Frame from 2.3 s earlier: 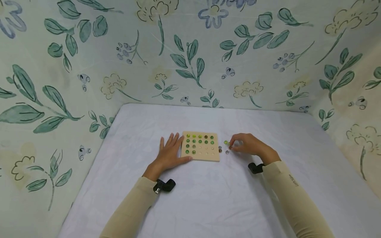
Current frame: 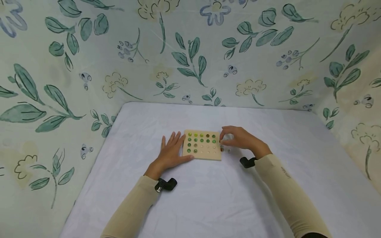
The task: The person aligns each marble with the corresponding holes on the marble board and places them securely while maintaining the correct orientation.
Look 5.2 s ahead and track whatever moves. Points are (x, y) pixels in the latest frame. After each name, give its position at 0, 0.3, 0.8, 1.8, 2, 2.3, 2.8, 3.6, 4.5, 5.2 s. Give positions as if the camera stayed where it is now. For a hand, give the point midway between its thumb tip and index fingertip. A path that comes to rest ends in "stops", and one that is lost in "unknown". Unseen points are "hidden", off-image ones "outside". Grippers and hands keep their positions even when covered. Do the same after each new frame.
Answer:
red marble: (221, 141) (214, 142) (206, 143) (202, 145) stops
right hand: (225, 143) (218, 143) (210, 144) (206, 145) (205, 146) (206, 146) (206, 145) (217, 143) (227, 146) (226, 147)

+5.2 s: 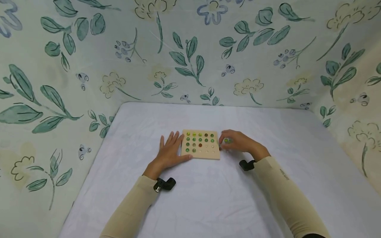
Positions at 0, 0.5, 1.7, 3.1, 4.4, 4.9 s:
clear swirled glass marble: (220, 146) (220, 145) (221, 146) (217, 143) (206, 144) (206, 145)
right hand: (225, 146) (224, 146) (225, 146) (221, 145) (209, 145) (209, 145)

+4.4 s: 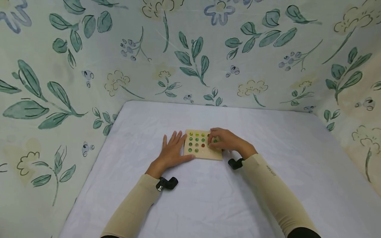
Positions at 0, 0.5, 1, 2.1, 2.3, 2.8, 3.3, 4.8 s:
right hand: (212, 145) (212, 146) (212, 146) (219, 144) (223, 143) (230, 146) (234, 149) (235, 152)

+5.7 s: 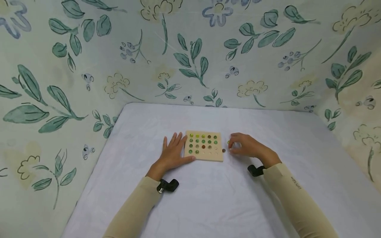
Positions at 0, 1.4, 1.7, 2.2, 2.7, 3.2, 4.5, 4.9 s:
clear swirled glass marble: (229, 149) (218, 146) stops
right hand: (233, 151) (221, 147) (221, 147) (220, 148) (220, 148) (221, 148) (230, 149) (228, 150)

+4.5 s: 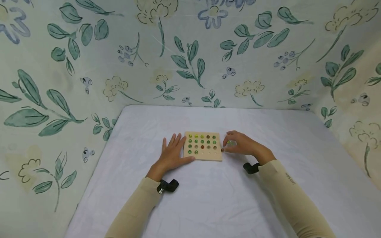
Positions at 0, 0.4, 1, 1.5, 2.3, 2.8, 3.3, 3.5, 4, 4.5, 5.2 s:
dark reddish-brown marble: (223, 150) (223, 150) (222, 150) (223, 150) (223, 150) (223, 149) (224, 148) (222, 147) (214, 148) (207, 149) (204, 151)
right hand: (228, 149) (226, 149) (225, 151) (226, 152) (226, 152) (227, 151) (228, 150) (226, 149) (218, 149) (210, 151) (208, 152)

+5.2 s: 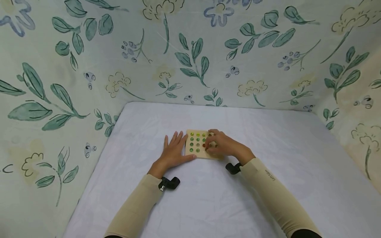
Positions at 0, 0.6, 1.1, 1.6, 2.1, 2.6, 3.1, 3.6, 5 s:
right hand: (210, 151) (210, 151) (209, 151) (217, 148) (227, 145) (234, 144) (237, 143) stops

